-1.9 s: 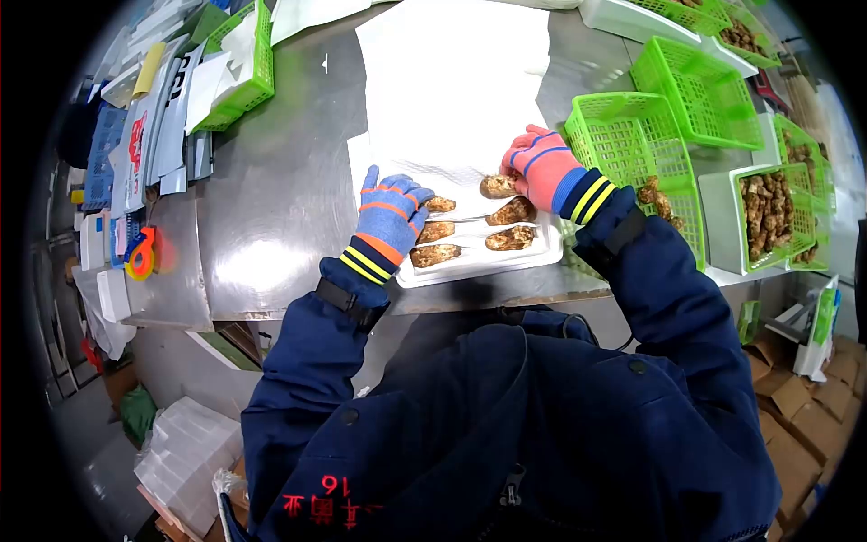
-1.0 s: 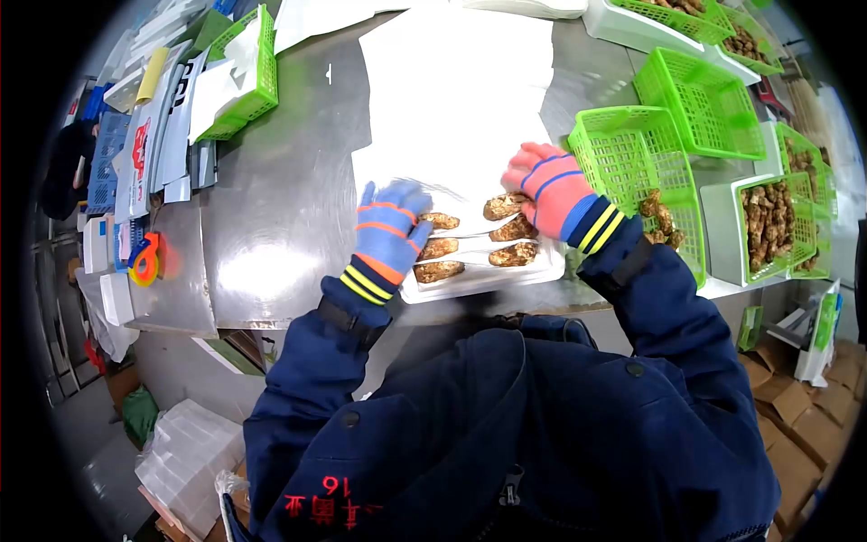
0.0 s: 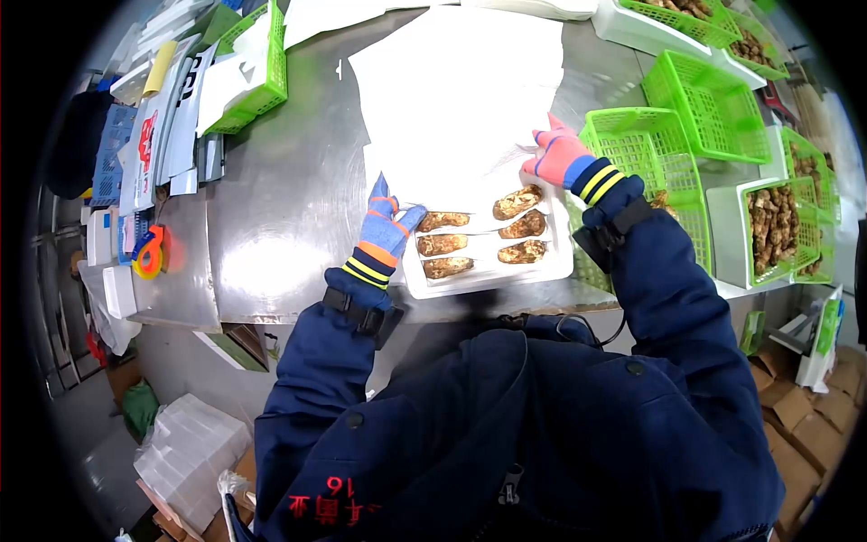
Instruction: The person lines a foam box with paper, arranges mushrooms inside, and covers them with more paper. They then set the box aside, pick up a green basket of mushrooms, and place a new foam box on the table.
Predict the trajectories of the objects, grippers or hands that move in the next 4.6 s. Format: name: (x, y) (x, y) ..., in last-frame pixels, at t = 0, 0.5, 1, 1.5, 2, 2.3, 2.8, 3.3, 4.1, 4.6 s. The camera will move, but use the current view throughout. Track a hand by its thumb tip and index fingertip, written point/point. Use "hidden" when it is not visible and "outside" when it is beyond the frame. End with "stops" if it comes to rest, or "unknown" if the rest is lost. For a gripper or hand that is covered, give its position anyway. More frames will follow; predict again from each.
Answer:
white paper liner sheet: (463, 160) (469, 154) (462, 148) (446, 133) (464, 129) (465, 145) stops
stubby brown mushroom: hidden hidden (658, 204) (658, 204) (658, 204) (658, 204) (652, 192) (670, 207) (454, 190) (451, 189)
dark-capped brown mushroom: hidden hidden hidden hidden hidden hidden hidden hidden (555, 152) (514, 181)
left hand: (421, 210)/(403, 175) (422, 198)/(401, 191) (417, 188)/(392, 162) (380, 58)/(381, 39) (399, 107)/(399, 80) (442, 231)/(450, 207) (529, 216)/(550, 195) (657, 227)/(657, 169) (432, 198)/(443, 181) (442, 198)/(447, 178)
right hand: (525, 165)/(534, 137) (538, 184)/(547, 174) (514, 231)/(507, 195) (512, 224)/(499, 201) (517, 235)/(506, 203) (625, 178)/(632, 165) (660, 221)/(664, 194) (688, 203)/(675, 152) (583, 167)/(570, 141) (545, 174)/(528, 167)

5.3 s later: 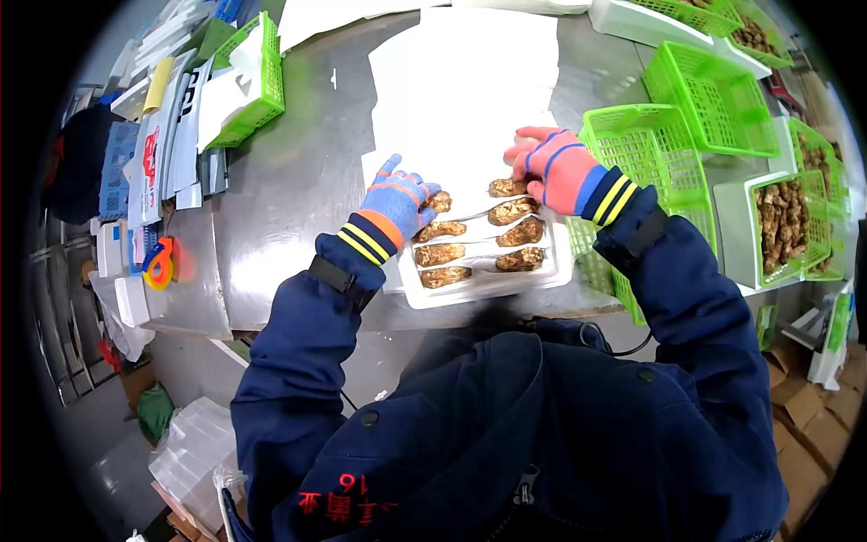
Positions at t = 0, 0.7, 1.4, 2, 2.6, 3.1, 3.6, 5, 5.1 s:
stubby brown mushroom: (436, 202) (425, 201) (652, 182) (666, 221) hidden hidden hidden hidden hidden
slender golden mushroom: hidden hidden hidden hidden (658, 256) (417, 193) (433, 204) stops
left hand: (430, 211)/(436, 192) (397, 188)/(390, 157) (390, 186)/(395, 157) (387, 187)/(390, 158) (391, 187)/(395, 161) (397, 189)/(397, 163) (423, 208)/(426, 183) (397, 153)/(367, 130) (404, 153)/(375, 128)
right hand: (537, 176)/(526, 167) (464, 176)/(451, 169) (646, 186)/(650, 180) (678, 284)/(677, 279) (658, 262)/(655, 246) (424, 198)/(414, 195) (471, 157)/(450, 150) (501, 90)/(514, 73) (501, 87)/(505, 75)

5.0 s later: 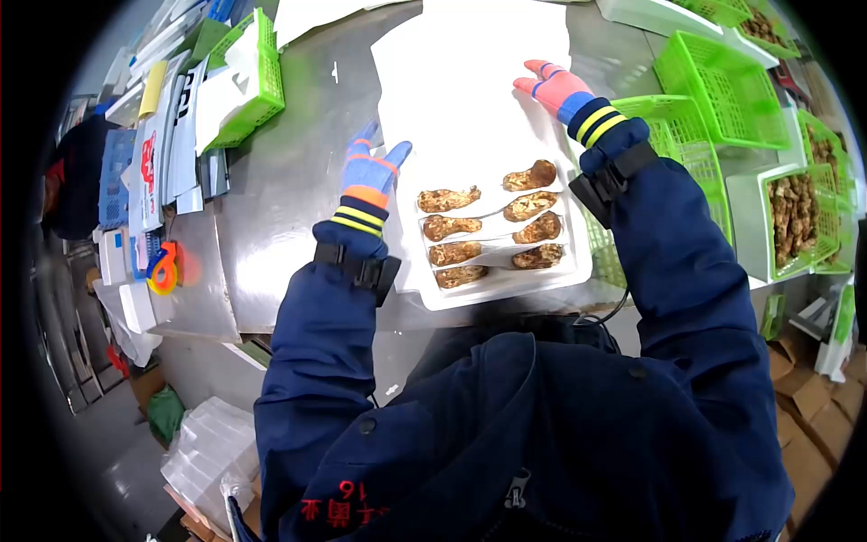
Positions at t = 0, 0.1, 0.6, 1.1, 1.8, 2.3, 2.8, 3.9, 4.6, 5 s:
left hand: (407, 148)/(374, 124) (414, 148)/(382, 122) (421, 172)/(409, 147) (414, 174)/(404, 153) (519, 218)/(508, 198) (529, 216)/(528, 193) (512, 215)/(520, 188) (518, 207)/(503, 200) (510, 206)/(498, 197) (515, 214)/(500, 203)
right hand: (514, 80)/(526, 62) (514, 77)/(517, 64) (550, 93)/(545, 90) (581, 203)/(572, 196) (656, 214)/(653, 201) (657, 210)/(650, 200) (647, 208)/(644, 196) (650, 207)/(646, 195) (647, 207)/(642, 195) (641, 207)/(635, 194)

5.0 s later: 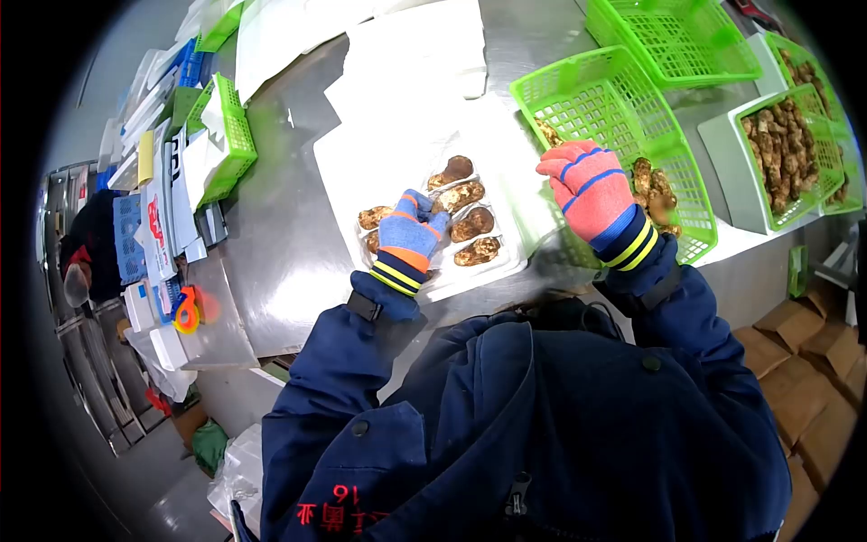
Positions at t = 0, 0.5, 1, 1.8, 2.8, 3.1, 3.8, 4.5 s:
left hand: (445, 216)/(429, 209) (419, 206)/(417, 185) (428, 205)/(420, 178) (348, 192)/(314, 167) (359, 198)/(349, 191) (364, 211)/(358, 201) (361, 202)/(349, 187) (361, 208)/(353, 201)
right hand: (558, 181)/(543, 169) (468, 171)/(443, 157) (466, 176)/(446, 164) (429, 85)/(436, 78) (449, 140)/(448, 124) (454, 157)/(449, 135) (459, 151)/(464, 145) (467, 200)/(454, 179)

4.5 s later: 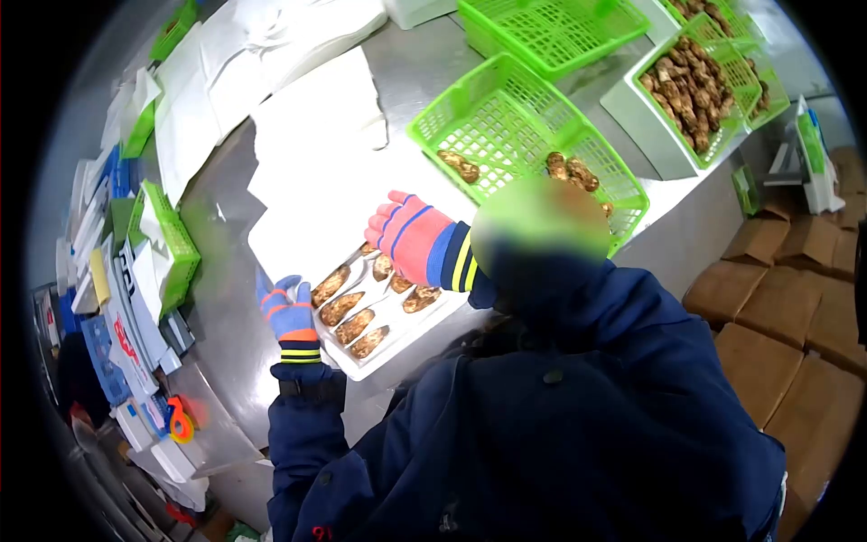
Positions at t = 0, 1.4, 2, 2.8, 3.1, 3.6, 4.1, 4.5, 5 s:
light brown mushroom: hidden (412, 235) (315, 259) (314, 267) stops
long mottled mushroom: (458, 165) (458, 165) (472, 170) (347, 223) (350, 222) (358, 221) stops
left hand: (305, 286)/(296, 281) (402, 234)/(414, 215) (315, 274)/(308, 250) (309, 279)/(311, 258) (311, 280)/(312, 259) (274, 266)/(252, 247) (279, 261)/(248, 243) (292, 265)/(259, 246) (295, 267)/(283, 272)
right hand: (394, 252)/(377, 236) (505, 201)/(489, 170) (470, 181)/(483, 171) (373, 203)/(360, 207) (361, 211)/(341, 208) (338, 177)/(334, 155) (352, 149)/(347, 138) (365, 182)/(348, 156) (363, 192)/(367, 179)

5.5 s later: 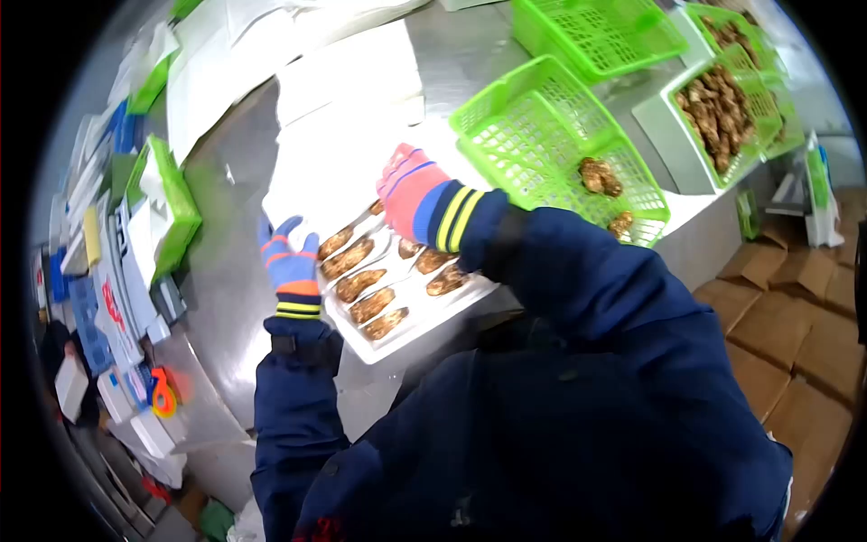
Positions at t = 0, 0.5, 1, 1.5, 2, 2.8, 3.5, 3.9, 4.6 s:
plump brown mushroom: hidden (612, 180) (599, 180) (576, 205) (327, 203) (328, 214) (331, 214) (333, 214) (325, 220)
round-capped brown mushroom: hidden (577, 236) (577, 236) (570, 230) (562, 224) (362, 176) (380, 179) (376, 179) (384, 170)
left hand: (311, 236)/(300, 220) (303, 237)/(300, 222) (295, 238)/(275, 214) (499, 256)/(491, 215) (325, 212)/(322, 186) (325, 221)/(321, 202) (343, 232)/(347, 205) (329, 226)/(326, 208) (287, 203)/(274, 193)
right hand: (396, 211)/(394, 187) (638, 197)/(627, 172) (607, 194)/(599, 174) (587, 233)/(574, 174) (569, 245)/(555, 229) (379, 163)/(351, 163) (397, 158)/(374, 164) (385, 169)/(364, 160) (368, 119)/(385, 98)

